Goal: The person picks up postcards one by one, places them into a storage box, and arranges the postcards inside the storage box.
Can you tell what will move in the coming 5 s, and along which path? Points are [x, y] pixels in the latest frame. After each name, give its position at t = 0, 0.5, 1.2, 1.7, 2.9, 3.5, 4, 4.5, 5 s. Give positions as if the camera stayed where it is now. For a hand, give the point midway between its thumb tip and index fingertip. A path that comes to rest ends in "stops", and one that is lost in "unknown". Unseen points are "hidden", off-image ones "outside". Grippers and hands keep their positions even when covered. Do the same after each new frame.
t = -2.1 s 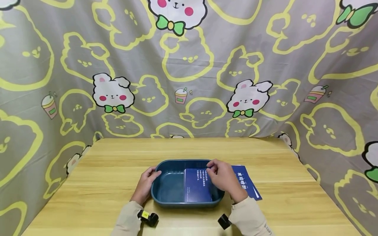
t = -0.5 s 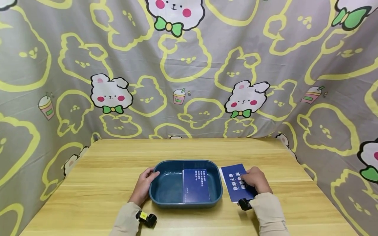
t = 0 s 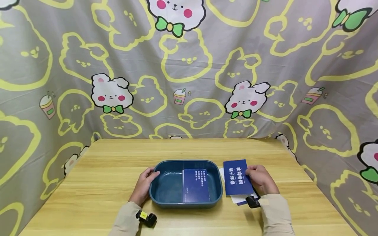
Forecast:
blue postcard with large white characters: [237, 177] [236, 170] [234, 166] [237, 164] [227, 163] [221, 164] [214, 166] [209, 167] [202, 171]
right hand: [247, 173] [248, 169] [246, 164] [250, 162] [240, 161] [235, 161] [228, 162] [222, 164] [214, 166]

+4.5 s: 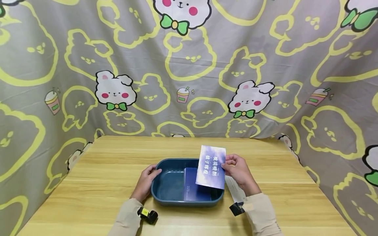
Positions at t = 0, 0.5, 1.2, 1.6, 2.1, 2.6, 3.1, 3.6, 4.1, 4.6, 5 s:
blue postcard with large white characters: [211, 167] [204, 171] [200, 175] [198, 177] [198, 179] [198, 179] [196, 184] stops
right hand: [225, 163] [216, 166] [210, 169] [209, 171] [208, 170] [209, 171] [207, 174] [200, 180] [197, 185] [208, 173] [230, 167]

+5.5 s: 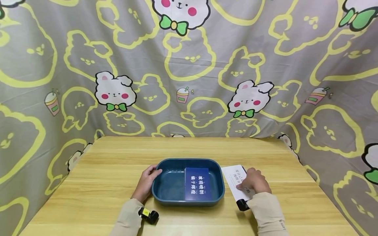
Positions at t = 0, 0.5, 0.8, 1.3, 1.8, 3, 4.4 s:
white postcard with gray text: [239, 183] [240, 182] [240, 180] [241, 174] [241, 170] [239, 162] [230, 160]
right hand: [245, 183] [246, 184] [246, 180] [249, 171] [250, 167] [250, 162] [242, 159]

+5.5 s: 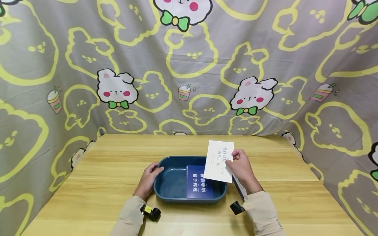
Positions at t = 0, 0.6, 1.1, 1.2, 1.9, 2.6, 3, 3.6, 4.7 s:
white postcard with gray text: [219, 161] [213, 166] [208, 168] [207, 169] [203, 173] [201, 177] [202, 179] [202, 180] [198, 181]
right hand: [230, 160] [223, 163] [217, 165] [215, 166] [210, 170] [207, 176] [206, 177] [209, 175] [231, 163]

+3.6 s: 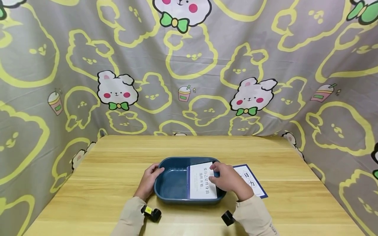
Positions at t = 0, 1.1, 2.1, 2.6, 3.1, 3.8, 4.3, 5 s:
white postcard with blue border: [248, 180] [248, 180] [246, 182] [246, 183] [245, 182] [244, 176] [243, 171] [241, 165]
right hand: [209, 176] [232, 163] [247, 176] [247, 181] [250, 175] [251, 167] [252, 163] [252, 158]

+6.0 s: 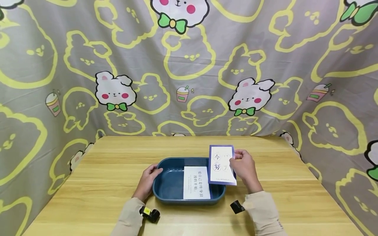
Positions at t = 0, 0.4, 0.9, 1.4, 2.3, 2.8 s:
white postcard with blue border: [222, 165] [215, 168] [205, 172] [200, 179] [198, 182] hidden
right hand: [235, 156] [224, 161] [214, 165] [206, 173] [203, 182] unknown

